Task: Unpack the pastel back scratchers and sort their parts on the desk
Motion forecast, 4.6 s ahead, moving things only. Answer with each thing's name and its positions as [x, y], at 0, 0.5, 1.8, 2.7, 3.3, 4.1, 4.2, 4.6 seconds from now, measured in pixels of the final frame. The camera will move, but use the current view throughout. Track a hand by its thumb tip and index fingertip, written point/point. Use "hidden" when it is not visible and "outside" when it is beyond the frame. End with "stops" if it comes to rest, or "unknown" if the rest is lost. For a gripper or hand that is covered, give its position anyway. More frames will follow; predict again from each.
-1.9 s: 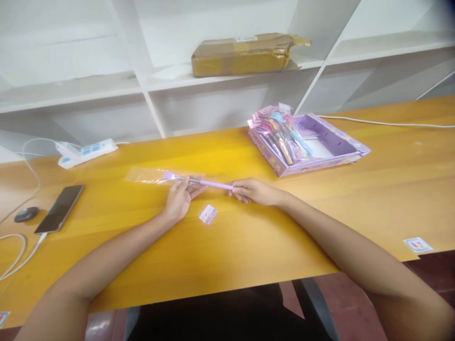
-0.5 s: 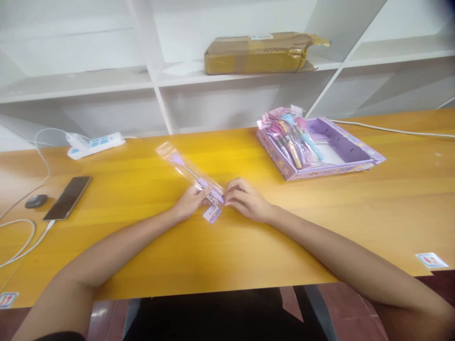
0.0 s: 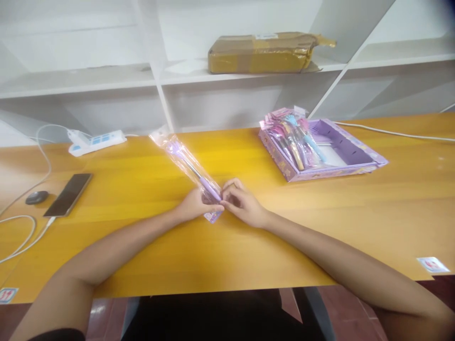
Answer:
purple back scratcher: [197, 174] [201, 176] [204, 181] [200, 256] [198, 257] [202, 254] stops
clear plastic sleeve for purple scratcher: [188, 166] [195, 168] [199, 173] [204, 238] [201, 244] [205, 239] stops
small purple label card: [213, 216] [213, 216] [213, 216] [213, 216] [215, 205] [206, 178] stops
left hand: [224, 207]/[222, 200] [223, 210]/[221, 207] [225, 212]/[223, 209] [195, 195]/[191, 196] [199, 180]/[197, 188] [199, 183]/[197, 181] stops
right hand: [221, 201]/[224, 202] [221, 202]/[227, 196] [225, 205]/[230, 213] [216, 281]/[234, 279] [214, 205]/[218, 201] [210, 180]/[216, 178] stops

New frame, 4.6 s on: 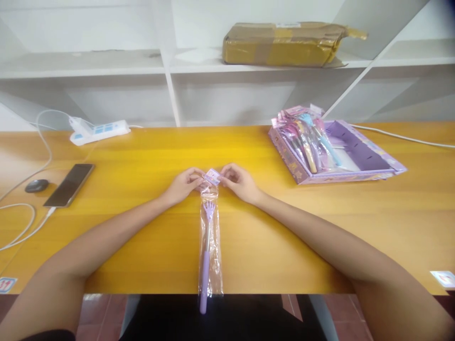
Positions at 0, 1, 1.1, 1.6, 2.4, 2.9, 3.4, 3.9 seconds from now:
small purple label card: [213, 177] [215, 178] [214, 179] [210, 181] [208, 188] stops
left hand: [207, 180]/[203, 177] [205, 180]/[203, 179] [205, 180]/[203, 179] [204, 177]/[201, 179] [204, 176]/[201, 178] [204, 176]/[200, 179] [205, 178]/[204, 176] [210, 192]/[209, 183]
right hand: [217, 178]/[221, 176] [220, 177]/[226, 177] [219, 178]/[224, 177] [217, 182]/[216, 180] [217, 190]/[207, 182] [217, 197]/[205, 186] [218, 192]/[205, 180] [222, 195]/[206, 194]

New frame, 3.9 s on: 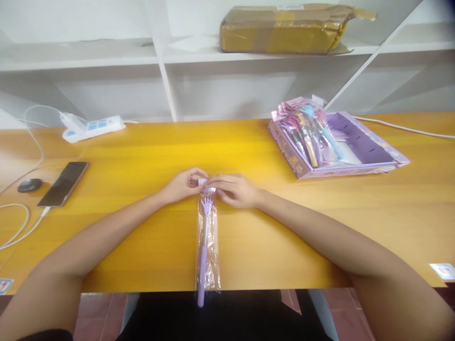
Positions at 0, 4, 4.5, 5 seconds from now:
black smartphone with charging cable: [64, 184] hidden [198, 168] [198, 172]
right hand: [221, 191]/[203, 191] [218, 178]/[220, 183] [195, 186]/[196, 179] [196, 187]/[195, 178]

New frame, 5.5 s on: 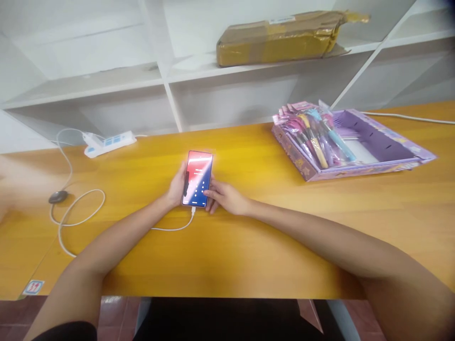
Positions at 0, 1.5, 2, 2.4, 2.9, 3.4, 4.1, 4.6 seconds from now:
black smartphone with charging cable: [198, 179] hidden hidden [106, 190] stops
bunch of packaged pastel back scratchers: [311, 135] [311, 135] [311, 135] [302, 130] [300, 129] [300, 128] [321, 112] outside
right hand: [201, 190]/[204, 191] [210, 187]/[204, 190] [322, 132]/[353, 121] [298, 159]/[329, 131] [301, 155]/[328, 131] [302, 151]/[326, 133] [305, 147]/[338, 128] [347, 111]/[381, 95]

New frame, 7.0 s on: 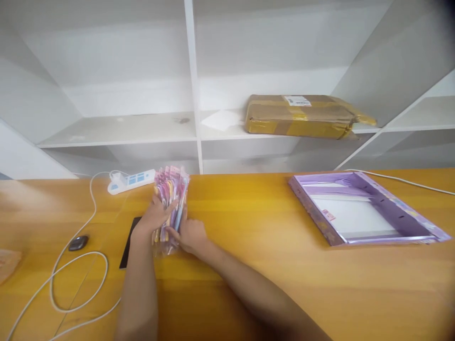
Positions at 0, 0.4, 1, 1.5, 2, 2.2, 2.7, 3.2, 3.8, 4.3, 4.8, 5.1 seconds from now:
blue back scratcher: hidden hidden [192, 222] [228, 204] [240, 231] [245, 231] [249, 237] [254, 247] [249, 250] [249, 248] [248, 247] [239, 235]
clear plastic sleeve for blue scratcher: hidden hidden [194, 216] [230, 202] [240, 233] [244, 232] [247, 234] [252, 240] [247, 243] [246, 239] [246, 239] [239, 227]
small pink label card: hidden hidden [203, 180] [246, 191] [270, 186] [268, 183] [264, 181] [267, 187] [262, 191] [261, 190] [264, 186] [262, 190]
left hand: [176, 202]/[156, 192] [173, 200]/[153, 190] [196, 201]/[195, 197] [225, 206]/[221, 200] [247, 207]/[248, 211] [249, 205]/[252, 212] [249, 202]/[247, 206] [253, 208]/[249, 205] [250, 203]/[249, 211] [250, 205]/[249, 211] [254, 208]/[251, 214] [235, 195]/[232, 203]
right hand: [166, 226]/[183, 212] [196, 201]/[194, 204] [197, 202]/[203, 194] [215, 211]/[220, 193] [251, 197]/[250, 189] [252, 193]/[248, 191] [249, 196]/[248, 193] [252, 193]/[251, 200] [250, 198]/[249, 201] [250, 197]/[250, 204] [257, 190]/[257, 198] [253, 197]/[258, 207]

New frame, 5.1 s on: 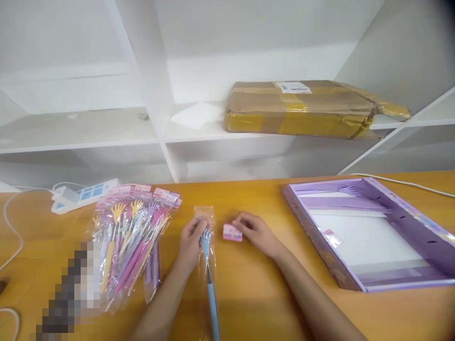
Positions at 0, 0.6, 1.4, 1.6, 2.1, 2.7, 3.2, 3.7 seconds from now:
blue back scratcher: [210, 282] [227, 285] [254, 231] [258, 225] [257, 255] [245, 252] [228, 230] [237, 233]
clear plastic sleeve for blue scratcher: [208, 272] [227, 283] [262, 212] [284, 204] [346, 205] [335, 210] [275, 237] [280, 235]
small pink label card: [232, 233] [254, 314] stops
left hand: [207, 220]/[207, 227] [211, 223]/[208, 224] [254, 275]/[254, 267] [255, 273]/[253, 270] [257, 283]/[255, 277] [245, 280]/[250, 286] [226, 244]/[236, 244] [217, 237]/[218, 245]
right hand: [232, 222]/[240, 232] [225, 239]/[230, 251] [295, 196]/[296, 224] [309, 199]/[299, 226] [382, 194]/[334, 192] [357, 178]/[349, 177] [279, 198]/[277, 193] [224, 232]/[231, 247]

